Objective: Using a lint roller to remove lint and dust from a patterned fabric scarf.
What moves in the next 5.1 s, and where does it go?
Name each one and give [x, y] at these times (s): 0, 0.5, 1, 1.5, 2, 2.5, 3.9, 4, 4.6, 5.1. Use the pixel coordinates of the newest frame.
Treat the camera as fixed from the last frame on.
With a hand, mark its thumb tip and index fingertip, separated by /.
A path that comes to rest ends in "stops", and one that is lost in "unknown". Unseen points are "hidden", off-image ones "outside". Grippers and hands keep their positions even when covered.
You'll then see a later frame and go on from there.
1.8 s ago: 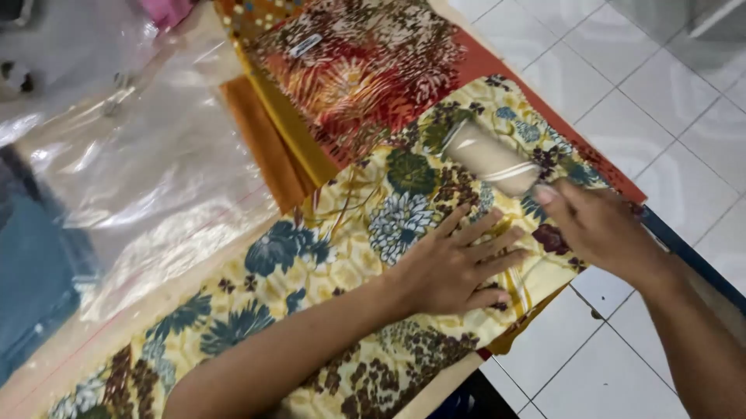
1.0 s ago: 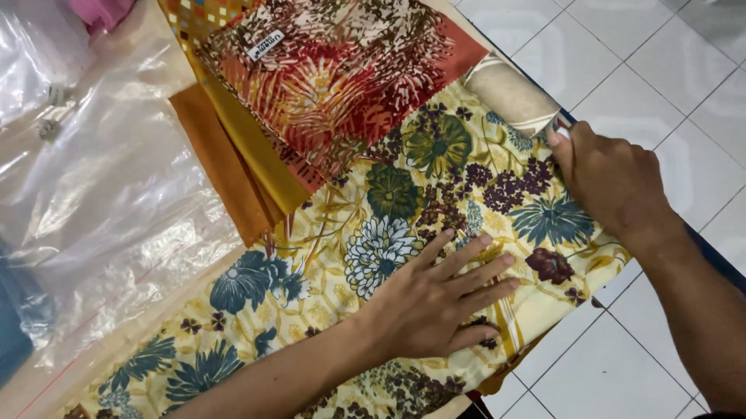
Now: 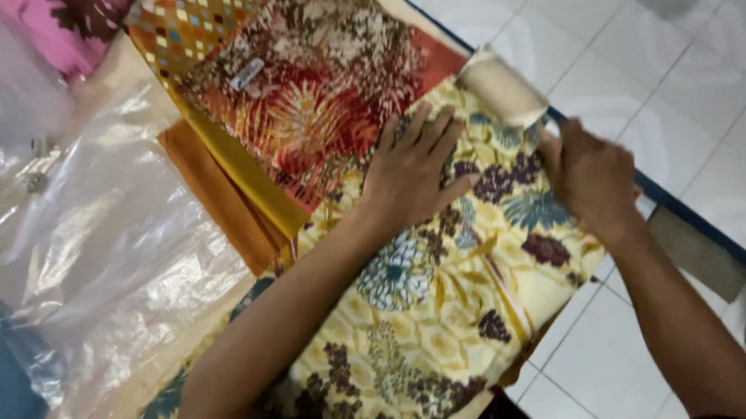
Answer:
lint roller: [513, 98] [489, 57] [545, 57] [428, 50] [555, 107] [585, 103] [548, 63] [549, 68] [502, 134] [492, 111]
yellow floral scarf: [402, 285] [395, 291] [397, 289] [396, 289] [400, 294] [397, 293] [393, 279] [391, 279] [388, 282] [384, 277]
left hand: [477, 177]/[459, 121] [481, 184]/[441, 117] [477, 185]/[439, 117] [472, 180]/[438, 115] [479, 189]/[443, 120] [434, 148]/[416, 99] [552, 306]/[572, 289] [550, 310]/[574, 289] [537, 292]/[555, 239] [539, 286]/[561, 234]
right hand: [541, 140]/[567, 142] [467, 92]/[458, 94] [520, 62]/[523, 60] [473, 44]/[468, 32] [563, 77]/[559, 71] [579, 87]/[573, 87] [547, 102]/[548, 105] [558, 136]/[554, 122] [539, 179]/[544, 142] [546, 127]/[554, 154]

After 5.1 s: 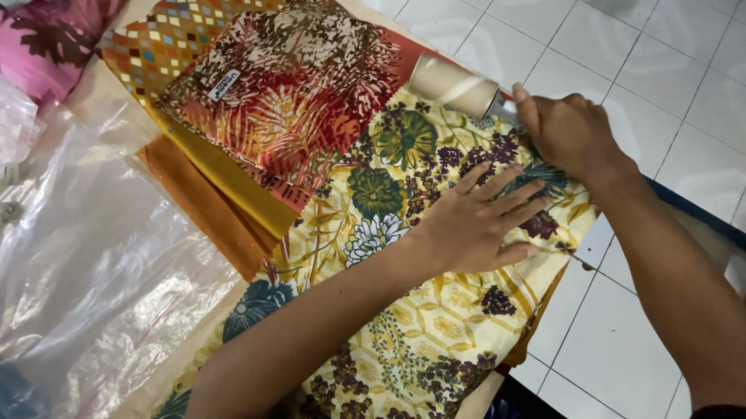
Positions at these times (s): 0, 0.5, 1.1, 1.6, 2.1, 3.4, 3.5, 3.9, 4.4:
lint roller: [466, 92] [470, 95] [475, 60] [454, 125] [490, 59] [467, 107] [453, 128] [476, 76] [461, 89]
left hand: [536, 249]/[549, 197] [540, 251]/[549, 196] [537, 248]/[549, 195] [547, 284]/[563, 219] [542, 285]/[559, 222] stops
right hand: [519, 99]/[531, 126] [526, 91]/[544, 146] [532, 66]/[529, 115] [500, 119]/[512, 143] [525, 77]/[561, 119] [508, 152]/[510, 127] [503, 159]/[504, 133] [518, 123]/[532, 108] [510, 124]/[520, 120]

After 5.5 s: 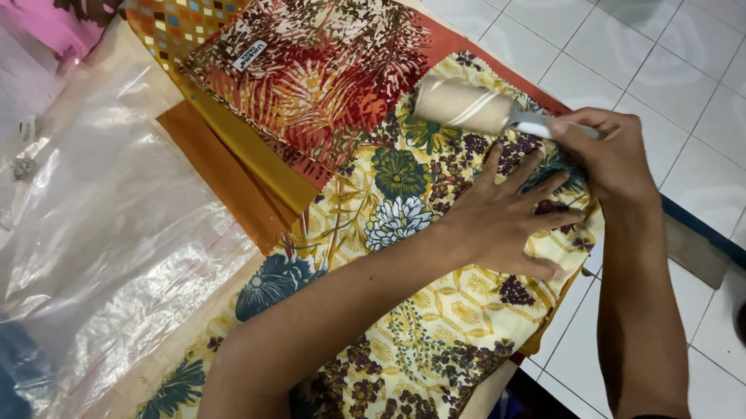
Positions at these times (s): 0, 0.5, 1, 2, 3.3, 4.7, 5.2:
lint roller: [480, 111] [498, 94] [503, 63] [503, 86] [493, 93] [500, 81] [492, 81]
right hand: [549, 126]/[550, 119] [574, 111]/[566, 119] [557, 97]/[558, 102] [577, 106]/[571, 114] [574, 108]/[562, 117] [583, 97]/[579, 120] [573, 97]/[567, 117]

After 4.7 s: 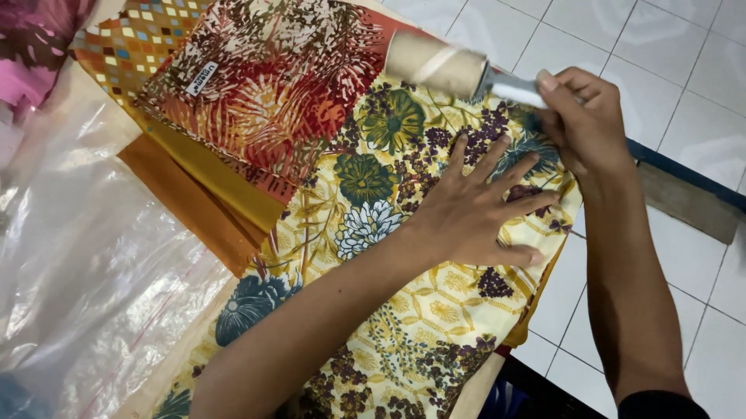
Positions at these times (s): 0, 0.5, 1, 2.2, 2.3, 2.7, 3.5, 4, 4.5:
lint roller: [455, 70] [448, 71] [441, 111] [456, 90] [447, 108] [475, 43] [640, 26] [517, 102] [495, 134]
left hand: [541, 260]/[560, 193] [541, 260]/[560, 194] [543, 259]/[562, 194] [547, 261]/[559, 188] [546, 262]/[561, 188] [548, 263]/[561, 189] [565, 308]/[594, 221] [577, 307]/[593, 222] [577, 306]/[592, 222]
right hand: [540, 76]/[540, 99] [531, 76]/[528, 98] [520, 89]/[516, 109] [547, 80]/[543, 103] [532, 89]/[531, 111] [552, 65]/[551, 88] [672, 120]/[661, 153] [558, 148]/[572, 156] [555, 178]/[561, 160]

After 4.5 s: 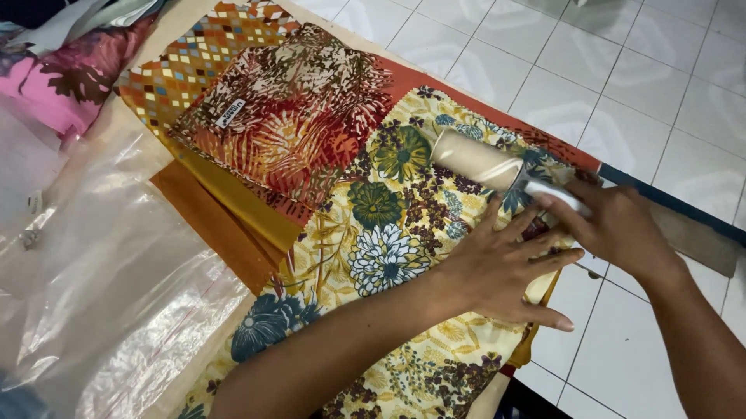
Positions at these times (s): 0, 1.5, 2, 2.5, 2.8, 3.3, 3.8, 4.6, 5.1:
lint roller: [492, 168] [506, 112] [527, 156] [557, 149] [532, 174] [524, 177] [513, 210] [511, 218] [511, 220]
left hand: [572, 327]/[584, 248] [572, 328]/[582, 253] [433, 130]/[443, 120] [439, 148]/[436, 121] [441, 149]/[439, 122] [412, 131]/[389, 115] [418, 108]/[406, 115] [424, 100]/[410, 110] [434, 89]/[420, 99]
right hand: [548, 208]/[554, 192] [537, 151]/[553, 157] [582, 201]/[573, 203] [589, 196]/[610, 216] [579, 222]/[585, 240] [570, 222]/[589, 244] [574, 251]/[587, 266] [572, 259]/[586, 263] [574, 262]/[583, 260]

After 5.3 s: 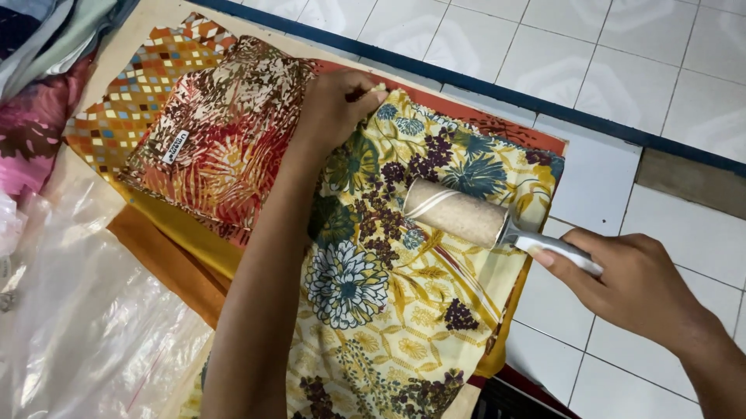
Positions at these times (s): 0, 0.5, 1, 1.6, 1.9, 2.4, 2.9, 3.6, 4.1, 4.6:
lint roller: [478, 221] [483, 223] [480, 224] [476, 223] [477, 218] [563, 149] [512, 190] [526, 155] [594, 102] [555, 69]
left hand: [385, 95]/[379, 100] [373, 127]/[372, 125] [368, 130]/[395, 123] [348, 91]/[347, 94] [376, 94]/[362, 76] [432, 139]/[429, 158] [528, 358]/[540, 269] [544, 358]/[566, 304] [522, 272]/[510, 256] [516, 267]/[508, 256]
right hand: [547, 263]/[561, 256] [554, 263]/[572, 261] [551, 266]/[564, 260] [545, 264]/[566, 260] [547, 259]/[563, 255] [611, 206]/[636, 243] [575, 232]/[600, 256] [573, 199]/[607, 233] [617, 175]/[621, 227] [543, 164]/[566, 159]

